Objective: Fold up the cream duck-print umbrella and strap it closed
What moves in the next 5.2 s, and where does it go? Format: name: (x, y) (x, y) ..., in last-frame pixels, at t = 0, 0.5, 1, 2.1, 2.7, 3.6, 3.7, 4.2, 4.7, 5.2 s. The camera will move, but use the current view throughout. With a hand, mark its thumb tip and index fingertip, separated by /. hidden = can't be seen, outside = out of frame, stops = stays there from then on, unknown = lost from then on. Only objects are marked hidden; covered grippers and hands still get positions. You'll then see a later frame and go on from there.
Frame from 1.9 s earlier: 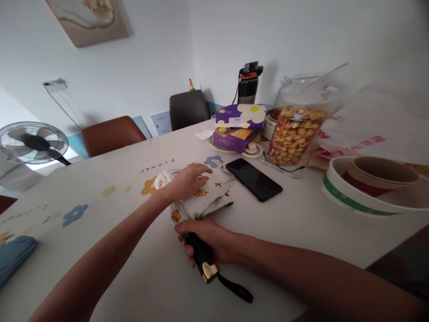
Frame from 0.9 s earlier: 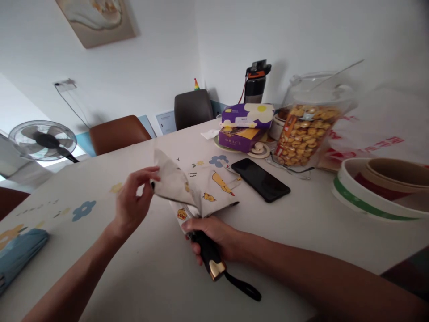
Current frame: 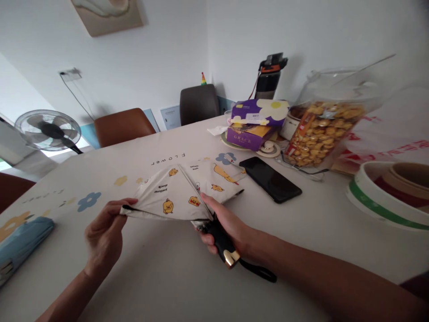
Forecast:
cream duck-print folding umbrella: (194, 199) (191, 202) (196, 200) (192, 200) (193, 199) (194, 197) (194, 196) (199, 190) stops
left hand: (128, 209)/(129, 213) (110, 216)/(104, 229) (133, 220)/(136, 229) (145, 179)/(146, 188) (171, 197)/(172, 191) (153, 157)/(160, 164) (146, 158)/(151, 164) (178, 181)/(176, 181) (183, 169)/(192, 171) (175, 165)/(186, 168)
right hand: (203, 193)/(198, 222) (195, 205)/(196, 225) (195, 218)/(204, 222) (197, 225)/(203, 228) (198, 225)/(206, 234) (198, 223)/(206, 239) (199, 221)/(207, 238) (201, 212)/(214, 230) (198, 226)/(204, 240) (193, 221)/(193, 235)

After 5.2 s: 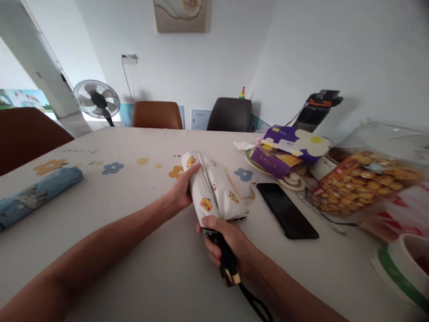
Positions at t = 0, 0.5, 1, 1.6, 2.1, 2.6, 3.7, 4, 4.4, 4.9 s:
cream duck-print folding umbrella: (214, 198) (221, 192) (212, 203) (202, 187) (206, 188) (205, 184) (195, 186) (195, 186) (197, 187) (199, 190)
left hand: (200, 164)/(207, 170) (186, 168)/(185, 170) (212, 187)/(213, 188) (199, 172)/(200, 176) (228, 171)/(237, 172) (216, 151)/(222, 155) (142, 189)/(143, 192) (155, 189)/(162, 184) (162, 196)/(162, 201) (192, 169)/(188, 167)
right hand: (203, 220)/(198, 233) (212, 207)/(209, 221) (200, 217)/(196, 232) (189, 204)/(190, 211) (193, 199)/(190, 209) (197, 195)/(191, 207) (193, 197)/(191, 208) (193, 198)/(190, 206) (196, 193)/(190, 206) (190, 210)/(192, 226)

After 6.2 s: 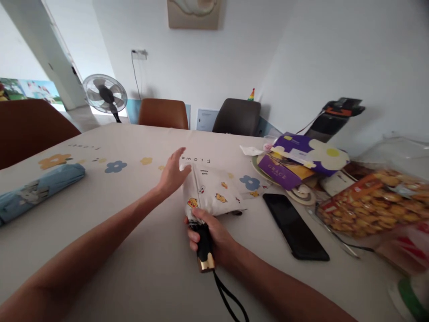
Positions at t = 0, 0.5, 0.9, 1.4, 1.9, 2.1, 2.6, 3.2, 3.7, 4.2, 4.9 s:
cream duck-print folding umbrella: (204, 197) (201, 190) (205, 205) (205, 201) (196, 196) (195, 196) (192, 200) (194, 201) (200, 202) (196, 201) (215, 195)
left hand: (192, 167)/(186, 151) (235, 199)/(240, 200) (236, 181)/(239, 181) (219, 161)/(219, 159) (147, 187)/(151, 182) (146, 190)/(147, 189) (131, 193)/(129, 195) (148, 193)/(154, 188) (192, 186)/(191, 189) (192, 179)/(196, 178) (160, 156)/(162, 156)
right hand: (194, 208)/(187, 222) (192, 213)/(186, 225) (190, 216)/(185, 225) (190, 218)/(183, 225) (197, 204)/(185, 225) (201, 198)/(186, 226) (189, 218)/(189, 231) (188, 223)/(192, 236) (186, 227)/(190, 243) (184, 227)/(184, 235) (194, 217)/(192, 227)

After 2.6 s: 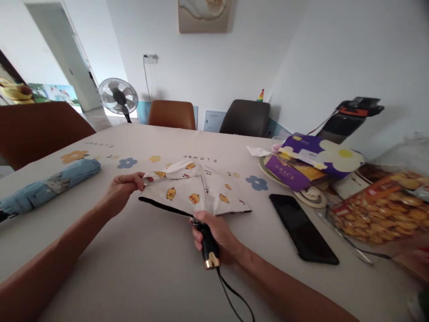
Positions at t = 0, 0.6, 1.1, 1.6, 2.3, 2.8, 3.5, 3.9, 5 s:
cream duck-print folding umbrella: (198, 196) (200, 196) (206, 198) (202, 197) (221, 192) (212, 199) (219, 199) (210, 196) (203, 194)
left hand: (142, 187)/(140, 188) (157, 187)/(163, 182) (199, 182)/(198, 186) (199, 176)/(203, 175) (170, 153)/(171, 153) (224, 177)/(229, 174) (239, 170)/(244, 171) (173, 167)/(176, 162) (150, 192)/(158, 196)
right hand: (195, 213)/(194, 225) (194, 216)/(198, 230) (192, 221)/(196, 236) (190, 220)/(190, 228) (200, 212)/(198, 221) (195, 210)/(194, 224) (195, 213)/(194, 225) (196, 210)/(196, 222) (198, 208)/(201, 220)

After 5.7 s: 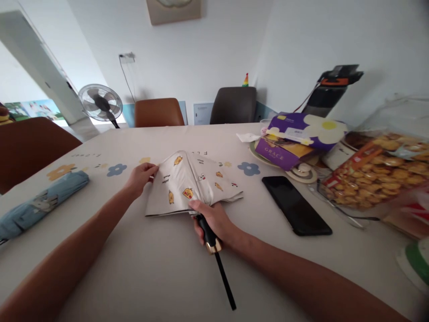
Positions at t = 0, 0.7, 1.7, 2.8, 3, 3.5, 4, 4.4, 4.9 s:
cream duck-print folding umbrella: (193, 188) (199, 189) (202, 190) (206, 191) (202, 190) (193, 188) (191, 190) (194, 191) (195, 192)
left hand: (161, 167)/(159, 171) (198, 177)/(195, 176) (179, 145)/(180, 145) (203, 154)/(207, 147) (168, 163)/(174, 155) (138, 191)/(138, 191) (129, 194)/(133, 197) (138, 199)/(151, 200) (168, 187)/(171, 177)
right hand: (191, 202)/(197, 217) (189, 207)/(193, 218) (188, 208)/(188, 223) (187, 212)/(185, 222) (188, 212)/(185, 220) (193, 197)/(194, 219) (190, 211)/(187, 223) (190, 210)/(193, 221) (189, 214)/(191, 225)

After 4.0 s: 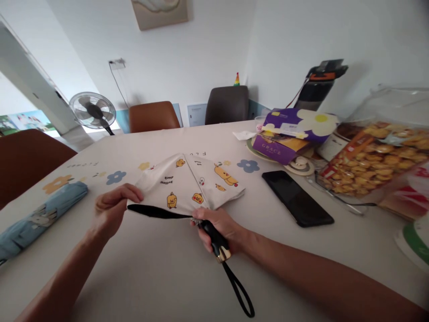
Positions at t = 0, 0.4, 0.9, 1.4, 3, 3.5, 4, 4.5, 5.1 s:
cream duck-print folding umbrella: (193, 191) (197, 193) (197, 194) (200, 194) (205, 187) (205, 198) (208, 199) (209, 196) (192, 192)
left hand: (131, 202)/(135, 204) (140, 205)/(153, 205) (169, 191)/(171, 181) (189, 188)/(183, 183) (171, 139)/(173, 141) (226, 177)/(233, 175) (234, 182)/(234, 185) (196, 161)/(199, 153) (141, 192)/(139, 195)
right hand: (194, 213)/(192, 225) (194, 212)/(198, 222) (194, 216)/(197, 227) (193, 217)/(195, 226) (191, 218)/(193, 226) (188, 216)/(189, 229) (188, 216)/(190, 229) (189, 217)/(190, 228) (197, 199)/(195, 226)

